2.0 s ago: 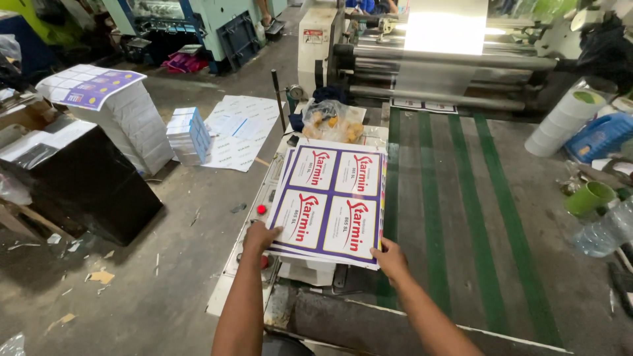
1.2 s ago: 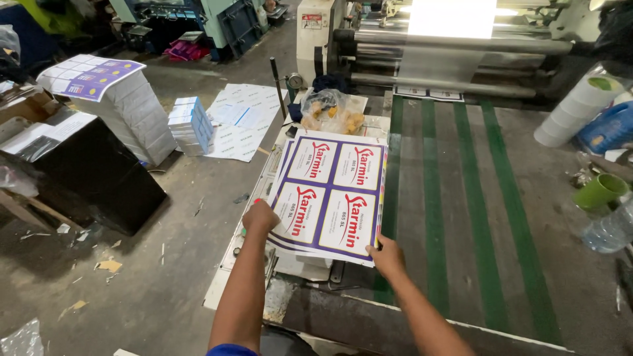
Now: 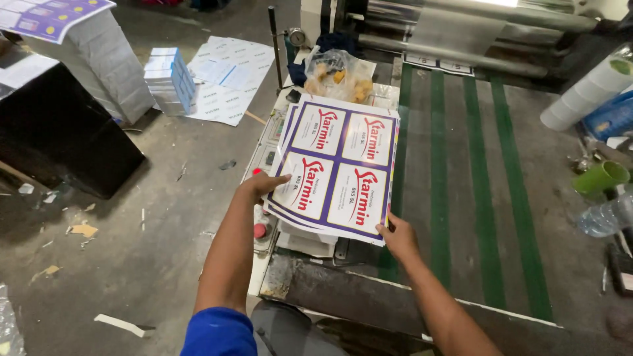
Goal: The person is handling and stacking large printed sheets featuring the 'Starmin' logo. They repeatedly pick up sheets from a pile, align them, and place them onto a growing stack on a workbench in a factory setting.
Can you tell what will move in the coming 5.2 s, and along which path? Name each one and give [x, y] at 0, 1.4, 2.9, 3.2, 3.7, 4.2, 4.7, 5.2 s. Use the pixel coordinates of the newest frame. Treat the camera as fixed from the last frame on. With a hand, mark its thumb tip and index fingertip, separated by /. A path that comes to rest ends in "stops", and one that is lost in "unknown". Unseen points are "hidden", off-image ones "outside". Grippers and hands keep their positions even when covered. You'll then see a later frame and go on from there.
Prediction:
bundle of Starmin printed sheets: [336, 165] [360, 230] [395, 285] [391, 291] [406, 278] [469, 274] [463, 266] [455, 246]
left hand: [291, 179]/[275, 183] [311, 266]/[296, 260] [371, 274]/[355, 272] [364, 280]/[352, 269] [354, 269]/[354, 259] [364, 290]/[362, 272] [369, 278]/[353, 242] [370, 254]/[365, 239]
right hand: [378, 227]/[384, 210] [419, 277]/[422, 267] [420, 280]/[424, 276] [422, 285]/[426, 283] [458, 282]/[451, 271] [498, 300]/[496, 283] [505, 308]/[506, 287] [491, 281]/[497, 269]

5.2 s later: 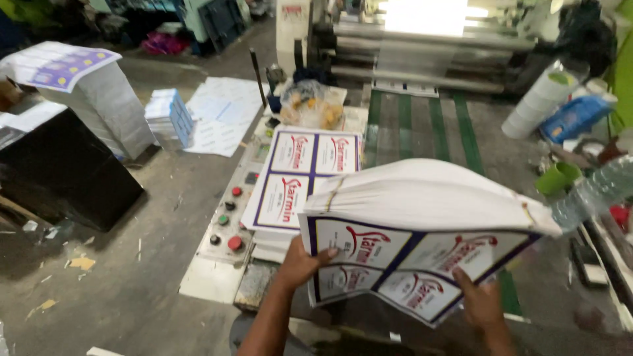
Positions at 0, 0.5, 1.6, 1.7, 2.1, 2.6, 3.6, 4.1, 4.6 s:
bundle of Starmin printed sheets: [415, 242] [420, 253] [429, 248] [434, 251] [417, 257] [412, 241] [410, 260] [411, 279] [409, 257]
left hand: [335, 253]/[331, 241] [340, 257]/[327, 241] [346, 271]/[336, 240] [350, 278]/[339, 247] [329, 272]/[324, 248] [335, 246]/[328, 236] [328, 278]/[319, 259] [320, 293]/[316, 286] [323, 285]/[315, 260]
right hand: [456, 276]/[462, 264] [460, 278]/[464, 270] [452, 290]/[459, 271] [456, 292]/[468, 276] [458, 288]/[464, 277] [459, 277]/[470, 263] [456, 305]/[463, 295] [459, 310]/[464, 303] [436, 303]/[447, 283]

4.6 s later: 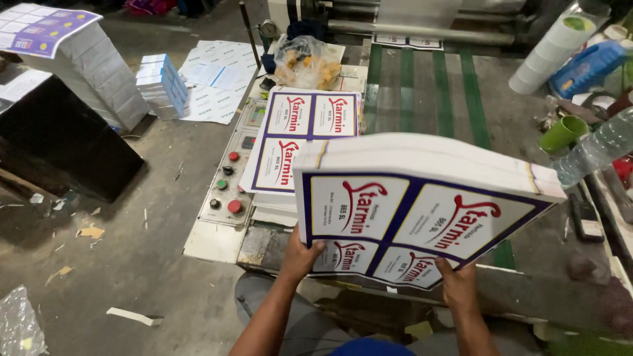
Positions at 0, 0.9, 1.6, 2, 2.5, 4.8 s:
bundle of Starmin printed sheets: [410, 213] [427, 209] [327, 205] [310, 138] [310, 139] [298, 152]
left hand: [324, 242]/[316, 218] [331, 234]/[321, 224] [273, 208]/[269, 212] [273, 122]/[264, 136] [282, 126]/[257, 121] [308, 180]/[308, 178]
right hand: [436, 256]/[448, 238] [439, 266]/[448, 250] [366, 226]/[367, 220] [342, 147]/[342, 149] [340, 149]/[342, 154] [585, 247]/[581, 233]

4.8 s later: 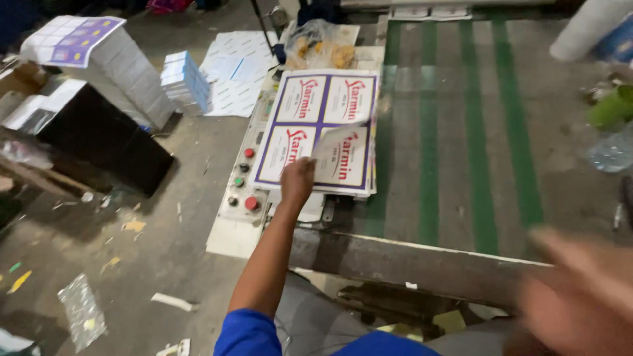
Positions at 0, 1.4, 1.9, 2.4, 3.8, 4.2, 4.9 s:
Starmin printed sheet: [318, 127] [439, 66] [440, 42] [422, 45] stops
Starmin printed sheet: hidden hidden hidden hidden [371, 168] [435, 167] [425, 152]
left hand: [318, 167]/[319, 165] [401, 248]/[394, 247] unknown
right hand: [622, 238]/[617, 222] [459, 113]/[457, 112] [455, 87]/[451, 87] [436, 123]/[434, 121] [420, 232]/[419, 224] [465, 227]/[465, 223] [451, 206]/[449, 206]

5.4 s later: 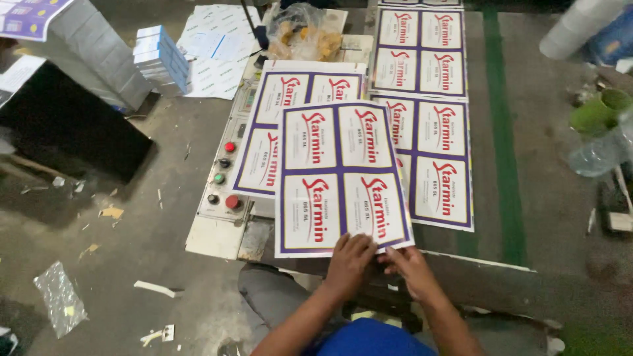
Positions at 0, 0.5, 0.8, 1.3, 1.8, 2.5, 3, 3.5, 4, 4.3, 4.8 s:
Starmin printed sheet: [340, 174] [390, 196] [411, 213] [414, 214] [415, 213] [414, 210] [410, 205] [410, 197] [412, 188] [421, 171] [470, 49]
Starmin printed sheet: hidden hidden hidden hidden hidden hidden hidden hidden hidden [307, 125] [311, 138]
left hand: [371, 259]/[375, 245] [210, 196]/[203, 197] [216, 198]/[199, 201] [211, 198]/[203, 196] [212, 199]/[203, 197] [213, 198]/[203, 198] [214, 197]/[203, 200] [213, 197]/[204, 196] [223, 194]/[207, 193] [318, 207]/[306, 182] [311, 206]/[312, 200]
right hand: [392, 252]/[388, 242] [450, 270]/[452, 257] [469, 293]/[470, 282] [470, 305]/[472, 296] [466, 305]/[467, 298] [466, 304]/[465, 298] [466, 302]/[464, 296] [470, 297]/[472, 292] [464, 289]/[464, 284] [458, 257]/[457, 253] [432, 237]/[432, 232]

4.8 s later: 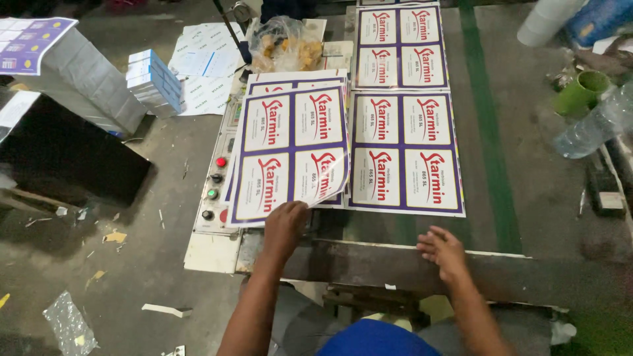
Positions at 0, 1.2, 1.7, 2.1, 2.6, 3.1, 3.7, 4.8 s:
Starmin printed sheet: [292, 151] [422, 202] [406, 178] [405, 146] stops
Starmin printed sheet: hidden [297, 140] [297, 141] [289, 145] [328, 180] [398, 186] [412, 194] [374, 129]
Starmin printed sheet: hidden hidden hidden hidden hidden [287, 142] [294, 146] [333, 174]
left hand: [305, 214]/[305, 208] [305, 211]/[303, 198] [299, 206]/[297, 200] [286, 201]/[286, 192] [369, 253]/[371, 236] [319, 219]/[307, 194] [303, 204]/[299, 202] [371, 250]/[372, 235]
right hand: [429, 233]/[429, 228] [470, 276]/[471, 270] [444, 250]/[445, 244] [442, 236]/[440, 233] [389, 242]/[384, 239] [459, 266]/[456, 262] [462, 284]/[460, 278] [392, 239]/[386, 236]

